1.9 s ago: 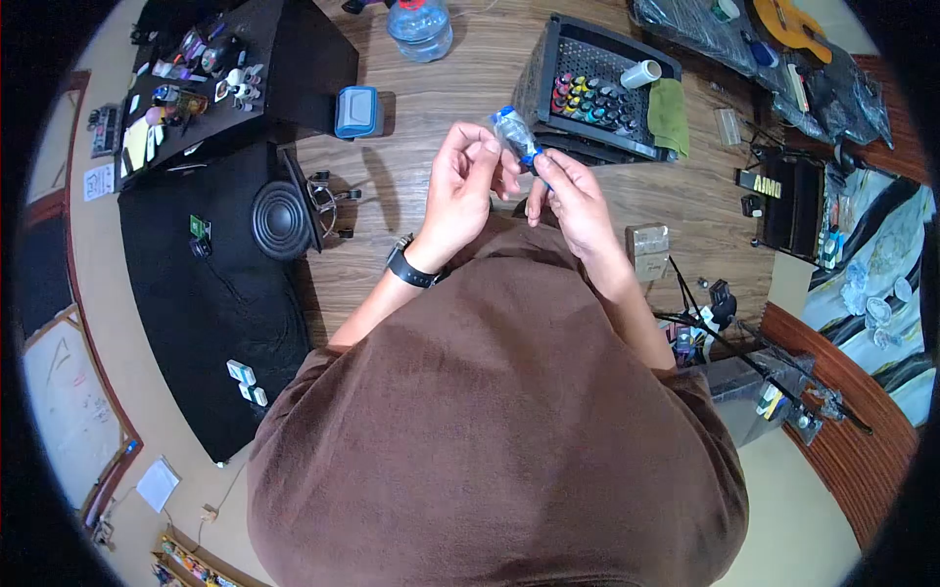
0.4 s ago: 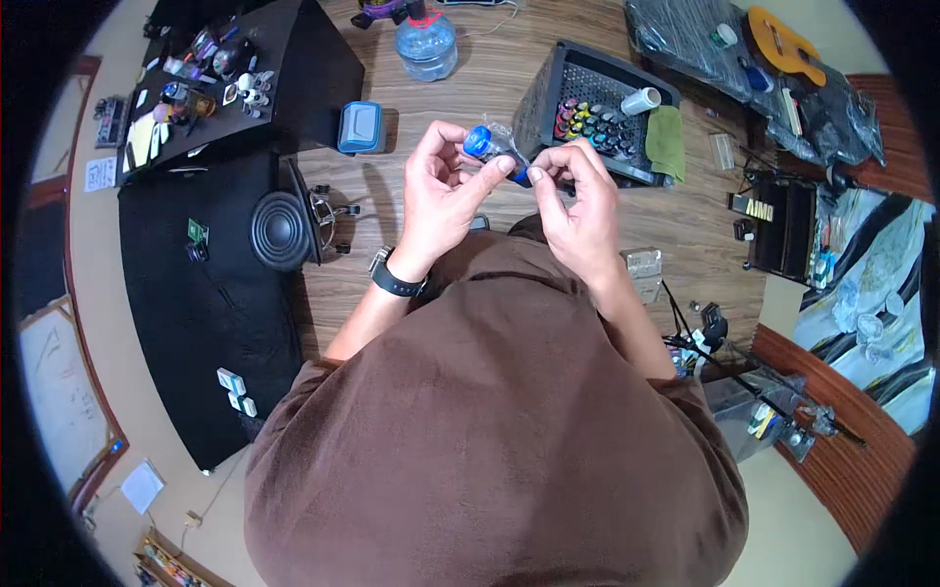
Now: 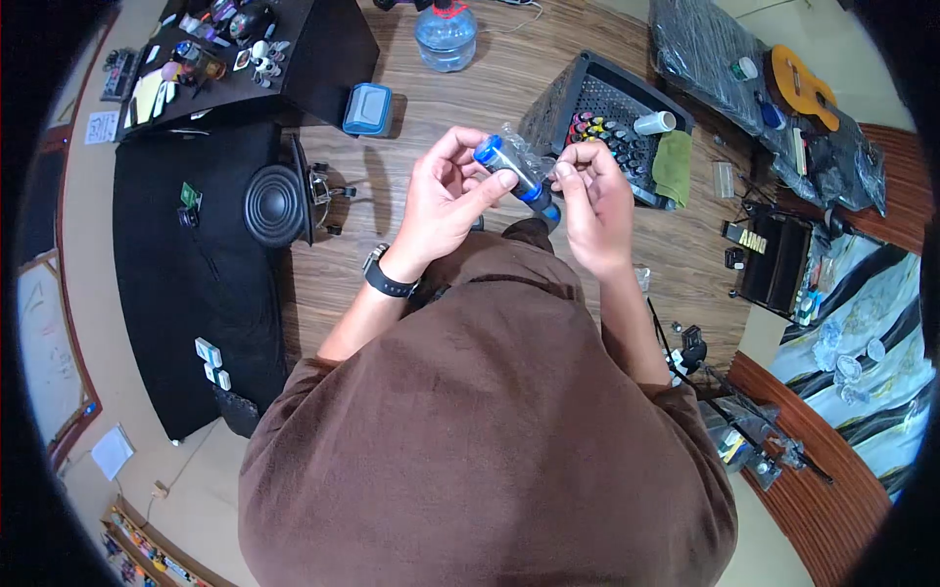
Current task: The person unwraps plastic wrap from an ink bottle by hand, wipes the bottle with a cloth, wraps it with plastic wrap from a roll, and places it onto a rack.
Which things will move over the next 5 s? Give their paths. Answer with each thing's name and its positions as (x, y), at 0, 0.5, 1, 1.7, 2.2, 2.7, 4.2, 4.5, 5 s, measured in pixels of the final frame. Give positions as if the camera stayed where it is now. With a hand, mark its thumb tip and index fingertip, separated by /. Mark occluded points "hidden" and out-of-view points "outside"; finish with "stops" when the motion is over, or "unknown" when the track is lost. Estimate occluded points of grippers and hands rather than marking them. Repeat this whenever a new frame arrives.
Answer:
blue ink bottle with nozzle cap: (515, 178) (527, 180) (511, 190) (487, 177) (468, 174) (463, 163) (515, 182) (522, 181) (499, 175)
piece of clear plastic wrap: (529, 158) (537, 152) (536, 171) (528, 157) (513, 168) (516, 153) (539, 162) (552, 154) (533, 151)
left hand: (510, 176)/(493, 148) (523, 176)/(522, 142) (504, 174)/(529, 147) (496, 169)/(512, 157) (460, 161)/(485, 154) (465, 145)/(488, 138) (507, 199)/(513, 163) (515, 201)/(524, 163) (496, 192)/(494, 159)
right hand: (561, 165)/(562, 163) (567, 159)/(563, 160) (547, 178)/(549, 191) (554, 168)/(552, 181) (552, 156)/(548, 170) (566, 145)/(562, 161) (556, 155)/(548, 156) (572, 146)/(562, 146) (557, 140)/(549, 139)

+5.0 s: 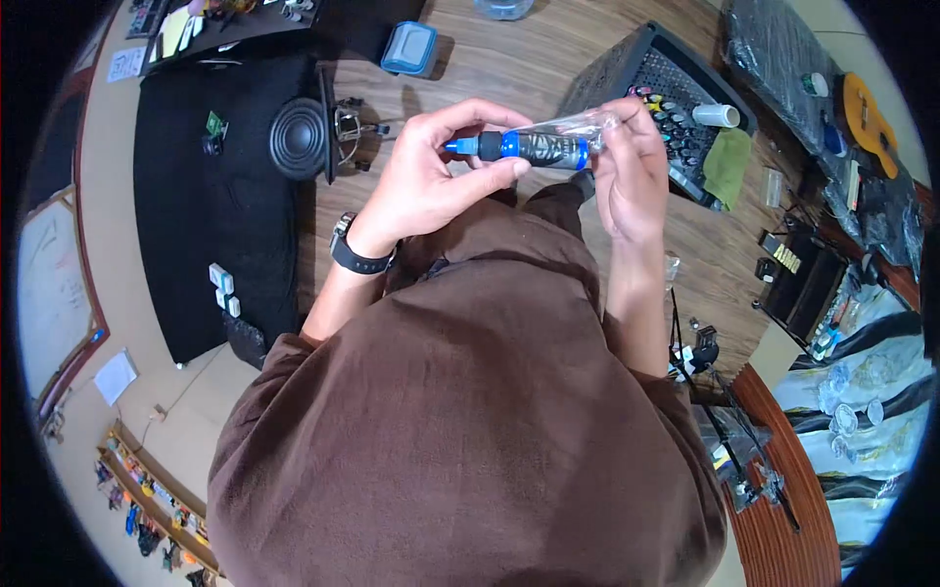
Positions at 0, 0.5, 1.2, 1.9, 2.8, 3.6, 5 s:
blue ink bottle with nozzle cap: (529, 148) (535, 152) (563, 149) (458, 98) (473, 86) (454, 68) (384, 73)
piece of clear plastic wrap: (576, 125) (594, 134) (642, 172) (495, 138) (534, 136) (499, 105) (506, 125)
left hand: (522, 169)/(525, 128) (525, 168)/(530, 133) (550, 162)/(560, 127) (417, 77)/(446, 94) (456, 28)/(484, 63) (423, 7)/(455, 33) (357, 36)/(384, 50)
right hand: (608, 117)/(598, 113) (628, 124)/(616, 122) (667, 153)/(655, 158) (537, 132)/(533, 138) (553, 149)/(550, 139) (512, 135)/(503, 122) (508, 121)/(504, 111)

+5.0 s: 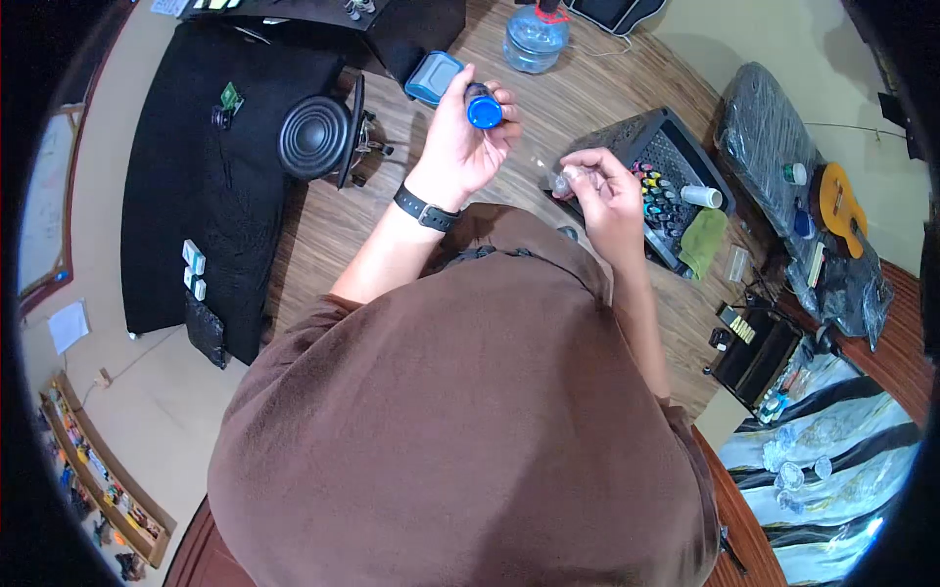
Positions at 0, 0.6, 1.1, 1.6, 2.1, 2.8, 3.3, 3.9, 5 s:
blue ink bottle with nozzle cap: (480, 107) (518, 149) (535, 166) (501, 135) (469, 74) (609, 192) (606, 228) (650, 217) (796, 293)
piece of clear plastic wrap: (566, 181) (577, 180) (586, 183) (551, 141) hidden hidden hidden hidden hidden
green cloth: (702, 241) (702, 241) (702, 241) (702, 241) (702, 241) (702, 241) (702, 241) (703, 238) (790, 298)
left hand: (467, 65)/(489, 88) (522, 100)/(541, 128) (535, 93)/(547, 133) (503, 75)/(507, 105) (471, 21)/(481, 40) (619, 140)/(622, 160) (608, 201)/(614, 201) (657, 192)/(663, 189) (798, 309)/(805, 293)
right hand: (567, 178)/(566, 169) (585, 177)/(603, 166) (605, 183)/(620, 172) (615, 219)/(628, 200) (658, 263)/(659, 258) (697, 278)/(688, 281) (710, 252)/(694, 256) (720, 239)/(700, 236) (790, 295)/(808, 277)

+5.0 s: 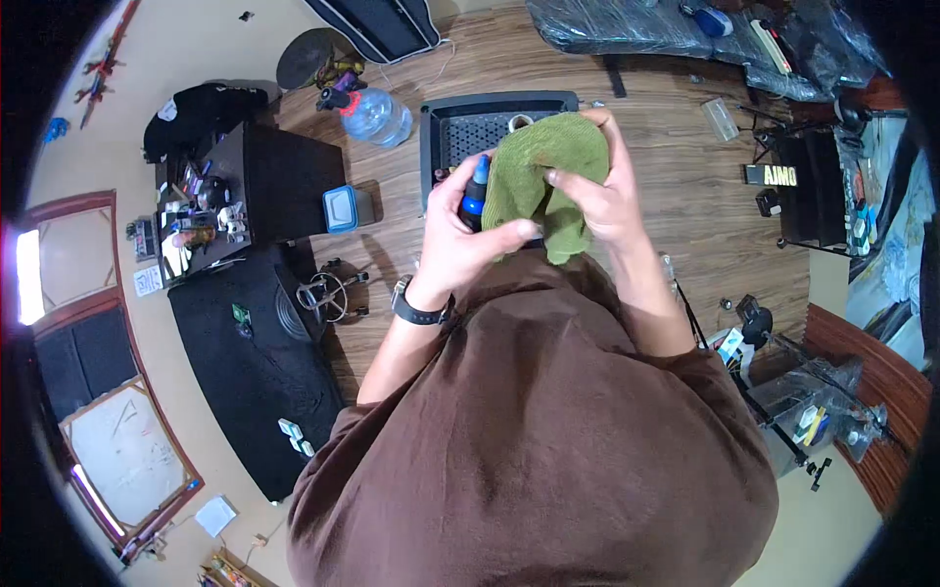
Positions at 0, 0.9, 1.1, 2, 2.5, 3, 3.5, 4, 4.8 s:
blue ink bottle with nozzle cap: (474, 195) (305, 328) (276, 335) (274, 354) (267, 356) (264, 355) (273, 351) (250, 375) (238, 366)
green cloth: (546, 179) (362, 335) (398, 335) (307, 373) (306, 372) (296, 370) (307, 362) (296, 372) (272, 380)
left hand: (525, 197)/(522, 161) (316, 320)/(310, 276) (262, 321)/(264, 279) (255, 378)/(262, 327) (254, 387)/(247, 330) (256, 370)/(255, 340) (264, 364)/(255, 341) (234, 372)/(249, 348) (215, 376)/(244, 337)
right hand: (553, 171)/(571, 110) (355, 311)/(355, 274) (393, 300)/(371, 276) (286, 369)/(291, 336) (277, 354)/(283, 342) (271, 347)/(276, 345) (280, 327)/(282, 330) (272, 333)/(276, 346) (258, 365)/(247, 356)

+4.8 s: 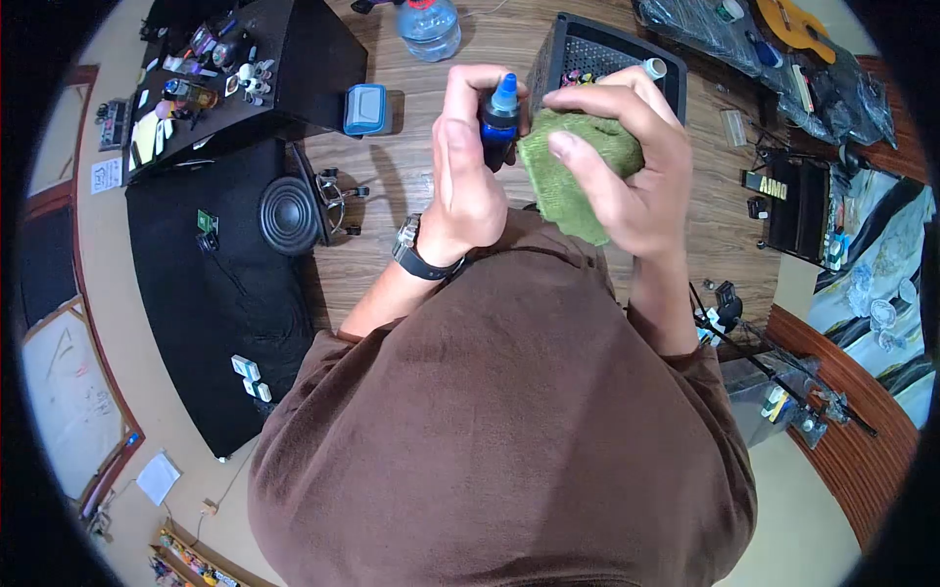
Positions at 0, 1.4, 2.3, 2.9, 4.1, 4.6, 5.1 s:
blue ink bottle with nozzle cap: (499, 126) (489, 121) (479, 127) (475, 135) (498, 137) (499, 146) (508, 165)
green cloth: (579, 169) (564, 160) (562, 165) (557, 171) (552, 169) (550, 187) (585, 194)
left hand: (446, 119)/(513, 89) (460, 77)/(511, 83) (452, 67)/(488, 73) (445, 69)/(490, 77) (487, 122)/(500, 80) (491, 143)/(503, 87) (509, 157)/(520, 124)
right hand: (566, 133)/(562, 108) (552, 105)/(562, 99) (546, 120)/(556, 103) (564, 141)/(577, 82) (555, 156)/(542, 125) (550, 172)/(532, 143) (587, 158)/(582, 135)

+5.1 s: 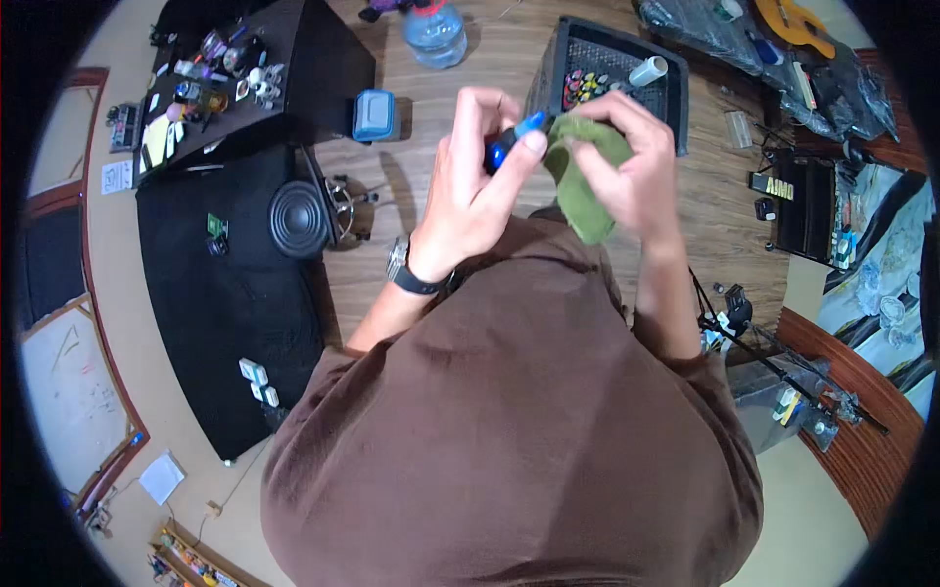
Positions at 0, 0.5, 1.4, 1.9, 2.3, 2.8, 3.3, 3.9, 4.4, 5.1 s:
blue ink bottle with nozzle cap: (508, 145) (543, 176) (521, 169) (481, 123) (457, 104) (464, 72) (471, 63) (516, 92) (426, 90) (581, 171)
green cloth: (585, 173) (593, 216) (563, 216) (604, 133) (536, 58) (487, 87) (511, 76) (569, 66) (572, 79) (553, 128)
left hand: (509, 137)/(519, 107) (528, 183)/(533, 141) (519, 185)/(526, 130) (475, 101)/(497, 99) (414, 67)/(490, 50) (382, 77)/(470, 6) (469, 64)/outside (555, 101)/(510, 20) (417, 102)/(432, 86) (579, 201)/(566, 153)
right hand: (585, 138)/(579, 116) (571, 184)/(572, 159) (548, 160)/(560, 164) (656, 70)/(638, 74) (538, 85)/(582, 35) (466, 102)/(485, 56) (495, 78)/(490, 57) (572, 73)/(551, 52) (641, 77)/(633, 48) (616, 135)/(609, 104)

